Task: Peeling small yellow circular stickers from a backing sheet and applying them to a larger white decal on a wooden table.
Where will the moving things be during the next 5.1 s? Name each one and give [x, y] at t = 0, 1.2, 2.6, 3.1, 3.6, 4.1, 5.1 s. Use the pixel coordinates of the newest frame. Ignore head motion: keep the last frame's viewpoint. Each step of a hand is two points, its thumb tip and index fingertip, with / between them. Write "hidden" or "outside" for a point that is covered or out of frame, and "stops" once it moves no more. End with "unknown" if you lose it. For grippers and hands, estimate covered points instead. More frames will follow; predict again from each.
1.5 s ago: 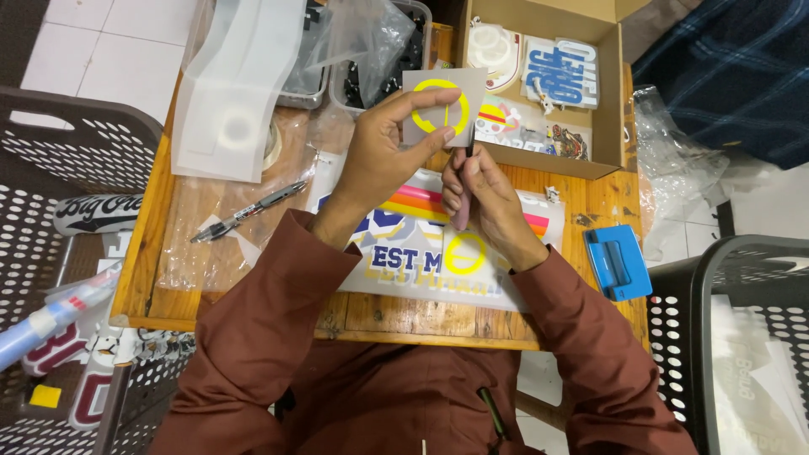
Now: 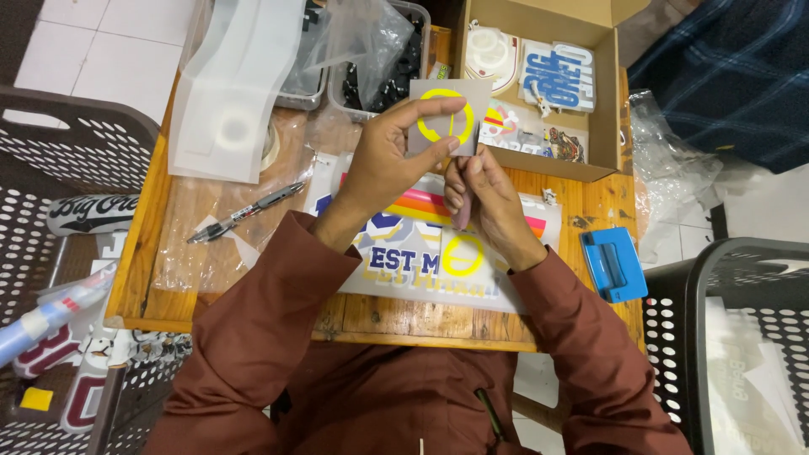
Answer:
yellow ring sticker on translucent square backing: [446, 118] [453, 126] [462, 138] [464, 141] stops
pink-handled snips: [469, 187] [475, 180] [485, 177] [487, 174] [492, 167] [495, 167] [546, 149]
left hand: [456, 143]/[460, 101] [461, 152]/[467, 107] [475, 173]/[483, 127] [477, 175]/[483, 128] [483, 181]/[490, 138] [479, 182]/[486, 141] [475, 173]/[484, 124]
right hand: [478, 161]/[462, 165] [487, 157]/[464, 154] [504, 153]/[471, 141] [511, 151]/[476, 144] [515, 147]/[476, 142] [518, 140]/[479, 119] [575, 130]/[544, 130]

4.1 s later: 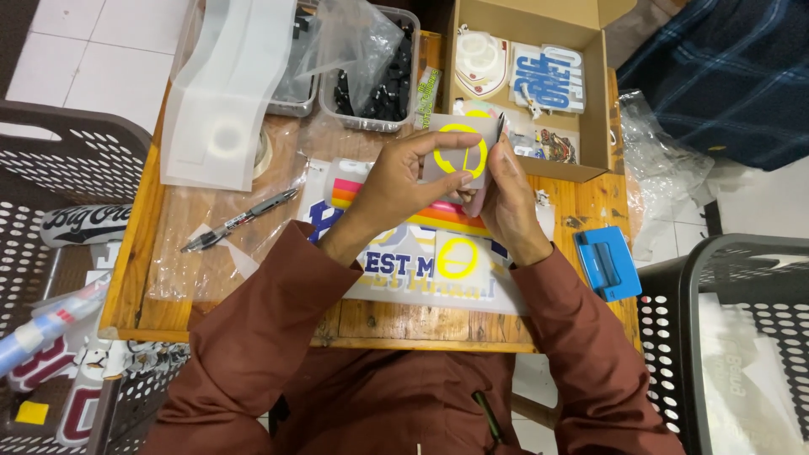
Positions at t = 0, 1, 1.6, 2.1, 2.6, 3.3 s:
yellow ring sticker on translucent square backing: [460, 150] [460, 149] [468, 137] [488, 177] [504, 236] [479, 258]
pink-handled snips: [487, 169] [536, 151] [599, 192] [579, 201] [586, 205] [586, 205]
left hand: [470, 185]/[476, 144] [466, 176]/[473, 127] [465, 164]/[454, 74] [477, 198]/[486, 134] [474, 243]/[508, 188] [462, 269]/[453, 248]
right hand: [508, 142]/[470, 122] [564, 131]/[533, 132] [591, 201]/[595, 182] [578, 211]/[577, 193] [519, 239]/[532, 190] [489, 266]/[493, 237]

